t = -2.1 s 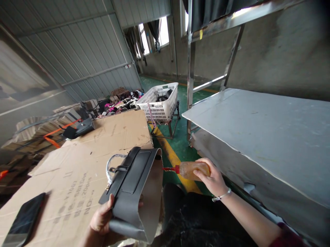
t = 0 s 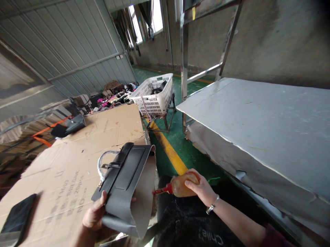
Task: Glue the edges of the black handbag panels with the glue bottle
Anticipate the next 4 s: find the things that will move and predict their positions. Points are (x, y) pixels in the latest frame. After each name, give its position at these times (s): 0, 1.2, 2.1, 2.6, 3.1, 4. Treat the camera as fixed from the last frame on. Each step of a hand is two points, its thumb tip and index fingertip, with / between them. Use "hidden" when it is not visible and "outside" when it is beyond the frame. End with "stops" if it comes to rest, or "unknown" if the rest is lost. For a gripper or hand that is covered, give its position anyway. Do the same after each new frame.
black handbag: (127, 187) (133, 182) stops
glue bottle with red nozzle: (181, 186) (185, 176) (187, 180) (190, 202) (189, 189) (191, 196)
left hand: (106, 191)/(126, 191) (114, 186)/(131, 186) (113, 185)/(130, 183) (117, 187)/(130, 184) (118, 187)/(130, 184) (119, 190)/(130, 184)
right hand: (184, 181)/(186, 177) (188, 171)/(189, 170) (189, 176)/(190, 173) (193, 196)/(192, 190) (192, 186)/(194, 179) (193, 192)/(195, 186)

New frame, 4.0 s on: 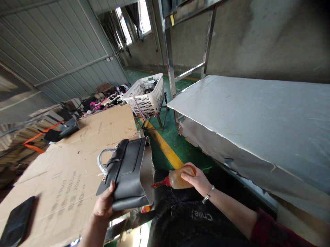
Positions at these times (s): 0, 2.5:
left hand: (115, 180)/(127, 178) (102, 198)/(106, 201)
right hand: (181, 175)/(183, 171) (186, 169)/(180, 170)

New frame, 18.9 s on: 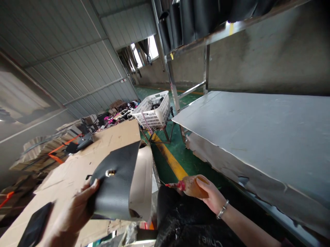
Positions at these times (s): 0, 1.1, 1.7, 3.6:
black handbag: (121, 182) (132, 194) (131, 195) (133, 193)
glue bottle with red nozzle: (193, 187) (183, 181) (179, 173) hidden
left hand: (105, 187)/(102, 180) (118, 181)/(121, 179) stops
right hand: (196, 179)/(193, 180) (184, 177)/(188, 175) (180, 169)/(184, 168) unknown

